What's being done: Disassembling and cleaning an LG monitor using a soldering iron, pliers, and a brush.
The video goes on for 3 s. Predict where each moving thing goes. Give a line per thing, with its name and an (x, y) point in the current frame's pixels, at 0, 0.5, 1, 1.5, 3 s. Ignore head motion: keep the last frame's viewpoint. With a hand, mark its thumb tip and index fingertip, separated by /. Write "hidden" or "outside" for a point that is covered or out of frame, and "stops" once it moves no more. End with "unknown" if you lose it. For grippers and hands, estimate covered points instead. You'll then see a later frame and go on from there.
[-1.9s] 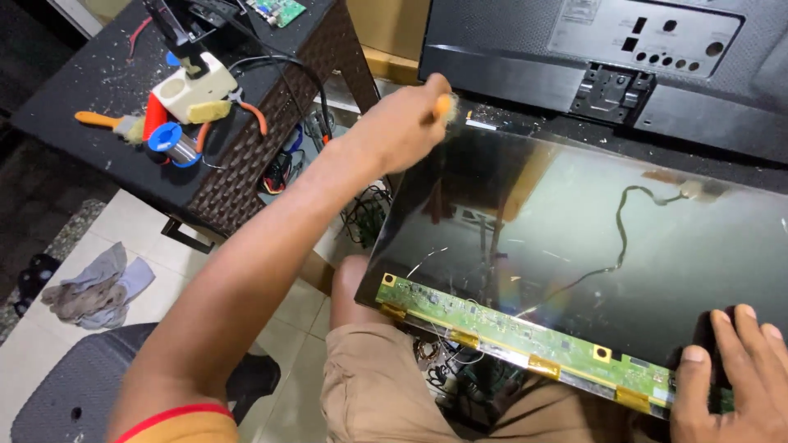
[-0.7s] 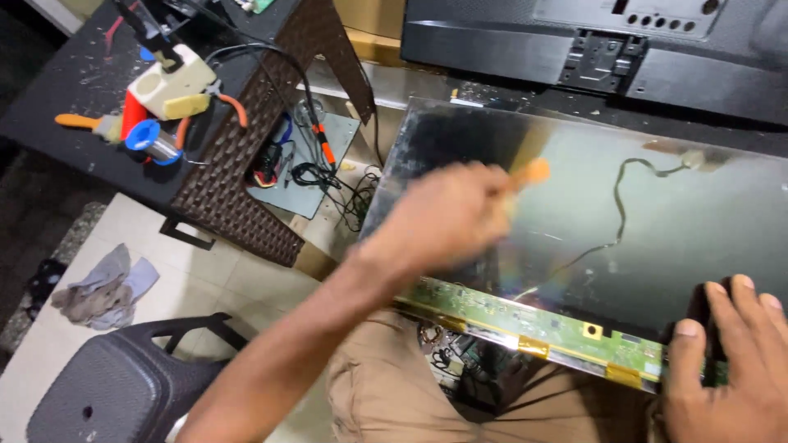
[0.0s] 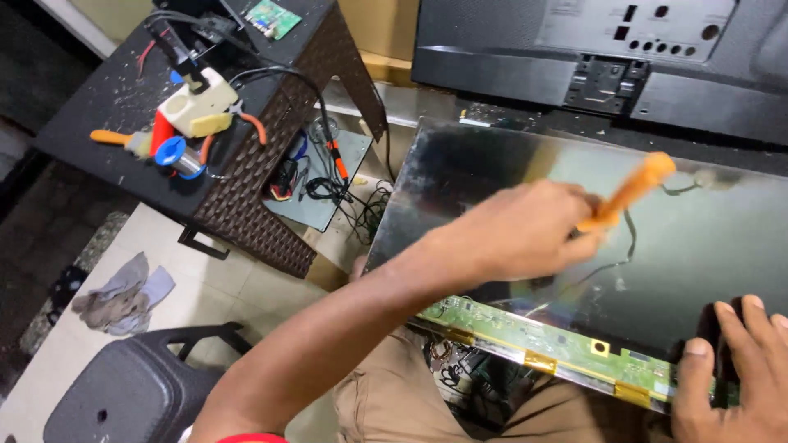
orange-handled round brush: (612, 207) (423, 129) (408, 173) (483, 250) (319, 316)
long green circuit board strip: (564, 345) (564, 345) (564, 345) (564, 345) (560, 413)
left hand: (605, 234)/(599, 228) (426, 144)/(417, 144) (403, 192)/(391, 189) (483, 274)/(454, 289) (368, 310)/(368, 289)
right hand: (702, 343)/(725, 307) (698, 337)/(725, 304) (693, 336)/(717, 300) (702, 340)/(721, 303) outside/(591, 414)

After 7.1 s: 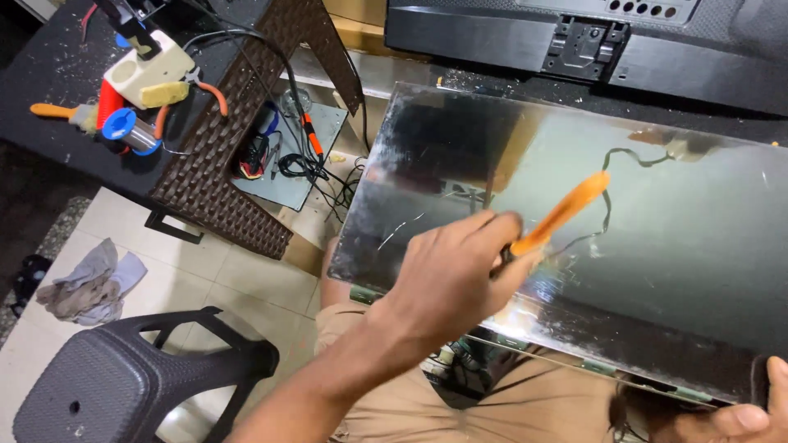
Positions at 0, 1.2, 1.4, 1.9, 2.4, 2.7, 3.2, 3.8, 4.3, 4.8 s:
orange-handled round brush: (542, 230) (559, 97) (693, 125) (399, 31) (772, 135) (614, 61) (715, 108) (746, 125) outside (704, 405)
glossy cracked LCD panel: hidden (591, 235) (590, 239) (594, 239) (602, 236) (596, 230) (599, 227) (604, 226) (590, 227) (573, 226)
left hand: (526, 247)/(512, 235) (505, 131)/(511, 107) (614, 140)/(625, 131) (391, 70)/(381, 64) (685, 174)/(693, 153) (575, 107)/(575, 98) (641, 163)/(647, 129) (654, 152)/(665, 148) (740, 358)/(707, 335) (692, 396)/(634, 358)

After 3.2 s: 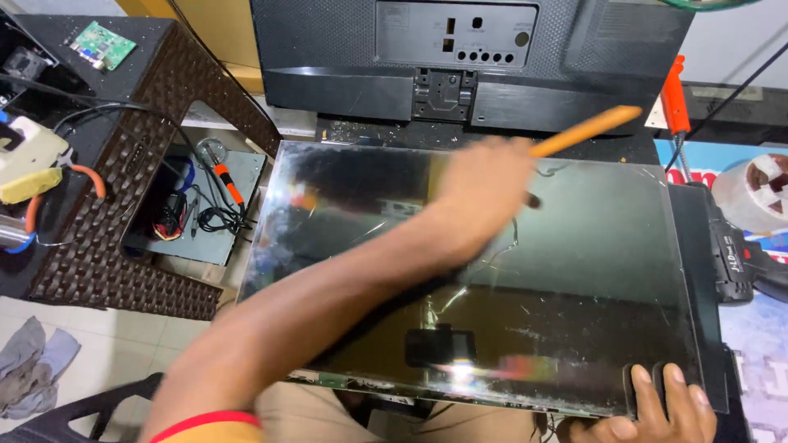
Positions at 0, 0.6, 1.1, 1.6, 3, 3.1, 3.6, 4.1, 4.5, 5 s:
orange-handled round brush: (560, 140) (580, 157) (625, 361) (561, 436) (656, 329) (646, 326) (605, 340) (592, 358) (542, 390) (641, 346)
glossy cracked LCD panel: (468, 271) (469, 271) (465, 268) (449, 273) stops
left hand: (513, 194)/(513, 163) (515, 187)/(524, 182) (584, 386)/(557, 368) outside/(495, 405) (368, 288)/(357, 235) (367, 288)/(356, 235) (368, 288)/(356, 234) (372, 287)/(359, 235) stops
right hand: (605, 429)/(628, 396) (633, 432)/(639, 374) (624, 415)/(646, 376) (536, 421)/(541, 395) (644, 334)/(633, 309) (630, 339)/(625, 313) (591, 356)/(586, 308) (569, 318)/(577, 294) (517, 344)/(511, 326) (585, 308)/(584, 282)

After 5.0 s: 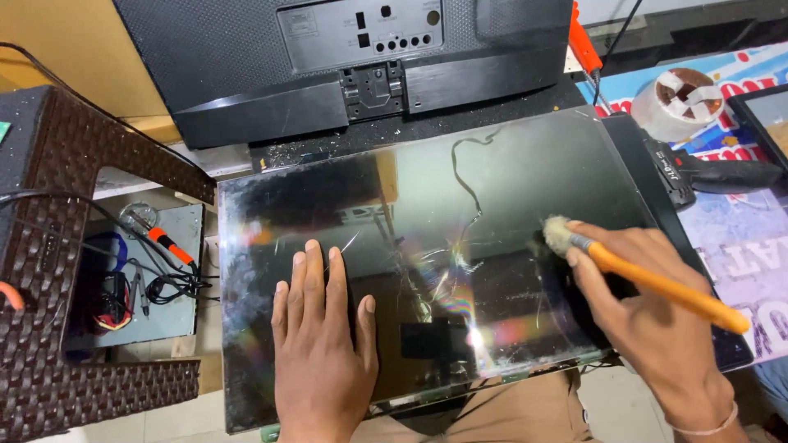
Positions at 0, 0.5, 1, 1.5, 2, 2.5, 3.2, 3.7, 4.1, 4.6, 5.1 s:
orange-handled round brush: (634, 273) (609, 280) (593, 286) (564, 306) (579, 308) (562, 310) (557, 267) (535, 278) (523, 272) (532, 270) (604, 320)
right hand: (573, 255)/(566, 231) (579, 270)/(560, 248) (579, 282)/(555, 249) (586, 304)/(540, 251) (608, 306)/(548, 253) (580, 303)/(539, 259) (580, 287)/(538, 256) (553, 295)/(534, 271) (561, 299)/(532, 254) (571, 295)/(549, 240) (611, 336)/(590, 281)

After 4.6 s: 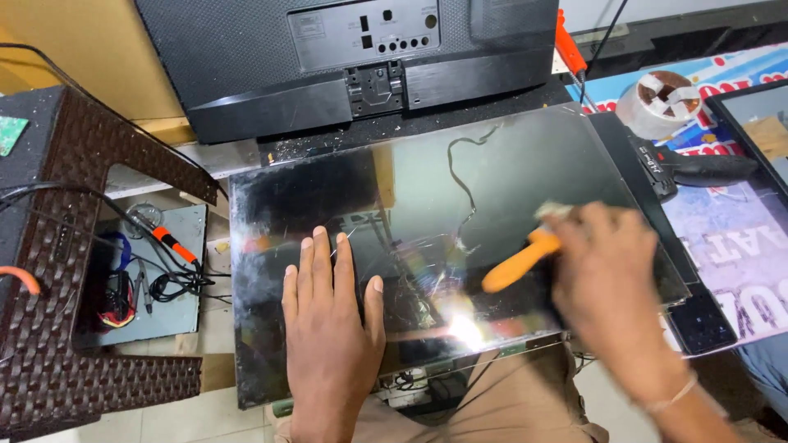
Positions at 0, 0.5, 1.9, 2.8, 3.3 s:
orange-handled round brush: (527, 255) (595, 299) (613, 382) (590, 381) (599, 332)
right hand: (563, 277)/(541, 226) (602, 313)/(580, 263) (613, 365)/(576, 326) (611, 377)/(579, 317) (606, 338)/(570, 293)

